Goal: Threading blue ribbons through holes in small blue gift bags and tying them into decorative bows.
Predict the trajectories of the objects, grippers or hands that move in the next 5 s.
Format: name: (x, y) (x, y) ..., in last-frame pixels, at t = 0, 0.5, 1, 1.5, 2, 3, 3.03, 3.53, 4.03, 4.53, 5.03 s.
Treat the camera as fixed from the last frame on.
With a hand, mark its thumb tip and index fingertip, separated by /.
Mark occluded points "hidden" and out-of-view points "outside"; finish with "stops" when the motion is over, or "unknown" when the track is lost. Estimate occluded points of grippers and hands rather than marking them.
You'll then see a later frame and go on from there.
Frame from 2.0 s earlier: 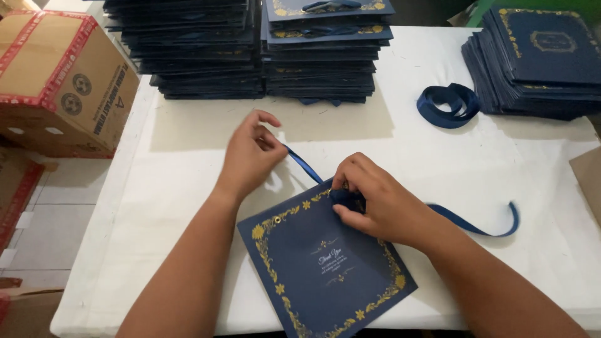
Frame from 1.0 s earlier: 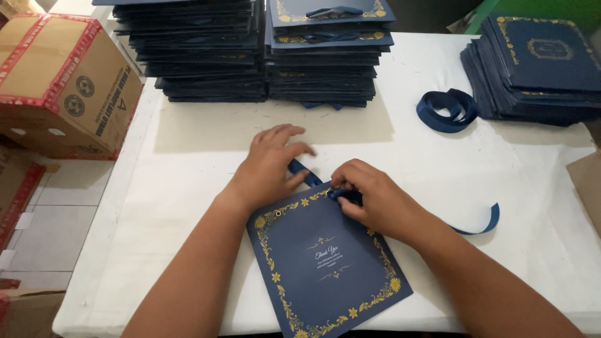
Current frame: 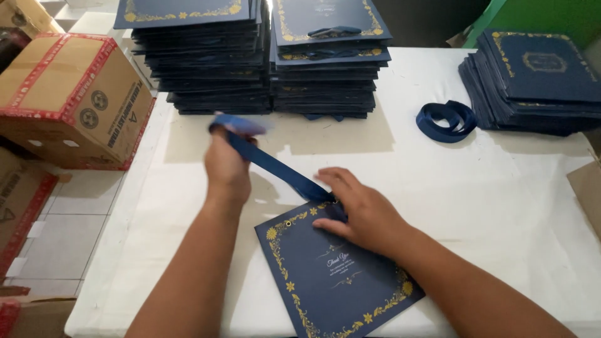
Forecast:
navy gift bag with gold floral border: (339, 265) (375, 264) (386, 264) stops
blue satin ribbon strip: (280, 169) (285, 158) (325, 169) (345, 179) (344, 178) (348, 178) (348, 179) (353, 181) (351, 179) (353, 181) (386, 172)
left hand: (227, 117)/(254, 122) (223, 114)/(240, 103) (340, 169)/(342, 165) (333, 174)/(324, 178) (344, 184)/(338, 189) (337, 176)/(340, 168) (337, 177)/(341, 168) (333, 180)/(339, 175) (330, 184)/(341, 181) (337, 183)/(340, 177) (350, 237)/(328, 221)
right hand: (315, 223)/(316, 179) (357, 227)/(349, 170) (336, 181)/(330, 145) (368, 172)/(352, 161) (347, 179)/(338, 147) (345, 172)/(341, 171) (345, 173)/(341, 171) (348, 182)/(344, 179) (343, 179)/(338, 179) (345, 174)/(341, 176) (453, 122)/(455, 124)

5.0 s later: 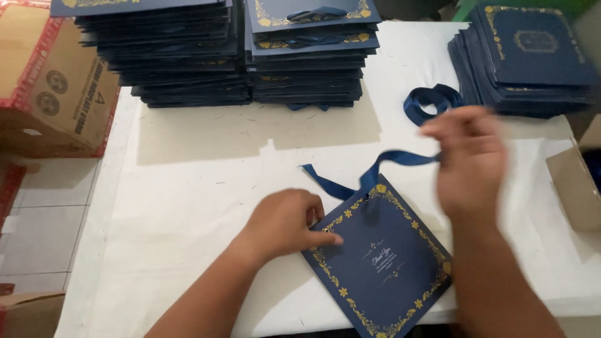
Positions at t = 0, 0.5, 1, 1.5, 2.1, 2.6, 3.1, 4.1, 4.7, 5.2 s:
navy gift bag with gold floral border: (377, 257) (372, 236) (371, 232) (367, 226) (364, 225) (360, 233) (349, 240) (337, 245) stops
blue satin ribbon strip: (374, 173) (435, 169) (392, 173) (389, 170) (387, 175) (324, 196) (339, 202) (325, 175) (323, 189) (326, 201)
left hand: (339, 237)/(316, 221) (322, 203)/(323, 194) (323, 200)/(330, 193) (311, 192)/(333, 188) (320, 201)/(329, 190) (266, 143)/(274, 125) (303, 172)/(276, 182) (308, 183)/(304, 187) (302, 155)/(298, 166) (288, 167)/(280, 170)
right hand: (444, 123)/(446, 124) (512, 146)/(511, 141) (338, 202)/(344, 207) (336, 198)/(342, 201) (325, 200)/(333, 202) (315, 212)/(319, 185) (346, 151)/(350, 149) (352, 185)/(345, 161) (347, 155)/(334, 158) (331, 166)/(337, 168)

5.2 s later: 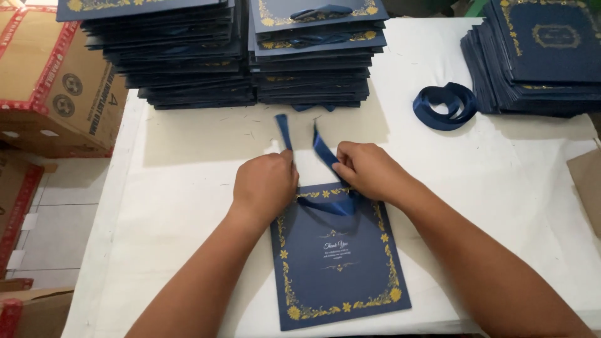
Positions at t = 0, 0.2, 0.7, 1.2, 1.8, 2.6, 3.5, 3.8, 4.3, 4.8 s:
blue satin ribbon strip: (331, 203) (324, 201) (324, 197) (324, 199) (325, 196) (316, 180) stops
left hand: (292, 168)/(284, 171) (294, 162)/(288, 162) (296, 170)/(290, 172) (306, 155)/(290, 162) (304, 124)/(303, 114) (304, 123)/(294, 95) (309, 118)/(306, 117) (309, 127)/(313, 118) (315, 137)/(315, 125) (307, 118)/(305, 126)
right hand: (336, 167)/(343, 169) (338, 153)/(342, 156) (337, 171)/(344, 175) (339, 141)/(346, 152) (324, 123)/(327, 120) (318, 142)/(320, 122) (314, 130)/(313, 128) (314, 131)/(314, 132) (308, 137)/(310, 136) (306, 147)/(318, 125)

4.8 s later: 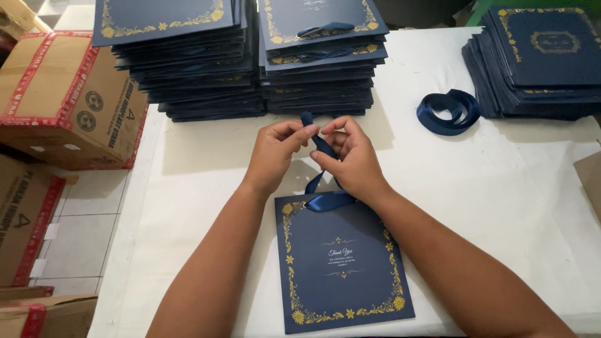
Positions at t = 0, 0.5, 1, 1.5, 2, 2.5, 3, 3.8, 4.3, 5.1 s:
navy gift bag with gold floral border: (342, 256) (340, 245) (339, 218) (332, 207) (333, 213) (317, 229) (324, 223) (325, 219) stops
blue satin ribbon strip: (324, 184) (325, 173) (314, 138) (304, 157) (304, 155) (293, 167) (308, 163) (313, 157) (316, 156) (317, 153)
left hand: (313, 127)/(312, 135) (303, 116)/(305, 117) (297, 112)/(298, 111) (293, 156)/(297, 105) (294, 161)/(301, 112) (294, 169)/(291, 132) (306, 156)/(296, 108) (309, 153)/(303, 96) (317, 157)/(307, 98) (311, 152)/(308, 100)
right hand: (313, 155)/(324, 134) (316, 147)/(320, 133) (321, 145)/(315, 149) (307, 155)/(308, 162) (301, 149)/(310, 162) (298, 161)/(304, 167) (318, 154)/(323, 157) (320, 156)/(321, 159) (322, 153)/(325, 154) (319, 150)/(323, 150)

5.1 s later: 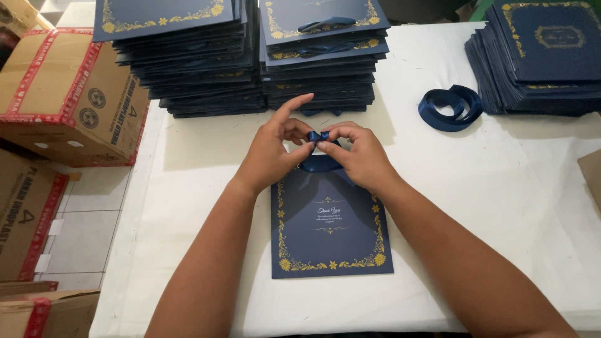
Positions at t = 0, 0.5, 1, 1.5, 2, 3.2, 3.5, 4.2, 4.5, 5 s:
navy gift bag with gold floral border: (329, 213) (330, 199) (335, 205) (334, 205) (335, 205) (337, 214) (335, 213) (329, 218) stops
blue satin ribbon strip: (319, 148) (323, 142) (322, 147) (323, 148) (323, 151) (317, 147) (324, 145) (337, 156) (334, 159) (324, 153)
left hand: (314, 147)/(311, 94) (312, 148)/(316, 97) (314, 134)/(305, 96) (314, 135)/(296, 96) (319, 145)/(321, 138) (308, 122)/(314, 128) (325, 143)/(336, 118) (329, 154)/(332, 158) (328, 153)/(334, 153) (330, 150)/(333, 137)
right hand: (321, 146)/(325, 146) (321, 142)/(341, 115) (324, 140)/(325, 125) (325, 141)/(325, 135) (323, 142)/(324, 140) (317, 146)/(321, 146) (321, 135)/(330, 132) (329, 152)/(330, 146) (334, 152)/(337, 146) (337, 135)/(335, 132)

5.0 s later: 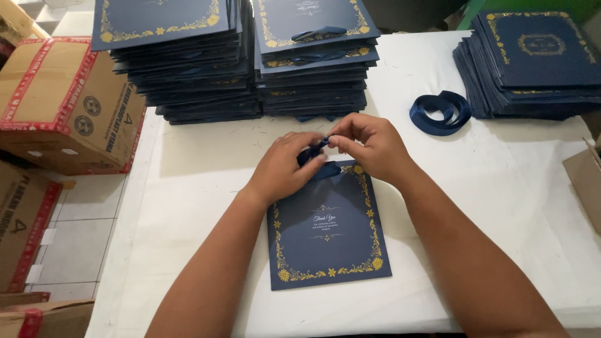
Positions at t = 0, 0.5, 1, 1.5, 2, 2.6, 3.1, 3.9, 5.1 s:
navy gift bag with gold floral border: (325, 222) (326, 223) (325, 222) (326, 223) (347, 242) (360, 301) (369, 300) hidden (294, 16)
blue satin ribbon strip: (318, 158) (326, 164) (326, 165) (327, 166) (362, 159) (353, 324) (365, 303) (479, 125) (289, 36)
left hand: (324, 155)/(327, 143) (324, 153)/(327, 156) (325, 154)/(329, 157) (331, 151)/(336, 153) (310, 205)/(311, 199) outside outside/(330, 260) (344, 247)/(306, 182) (316, 188)/(320, 177)
right hand: (331, 141)/(329, 138) (325, 153)/(326, 138) (332, 154)/(334, 150) (336, 144)/(336, 144) (394, 123)/(392, 126) outside/(405, 321) outside/(463, 313) (517, 114)/(477, 96) (285, 78)/(274, 17)

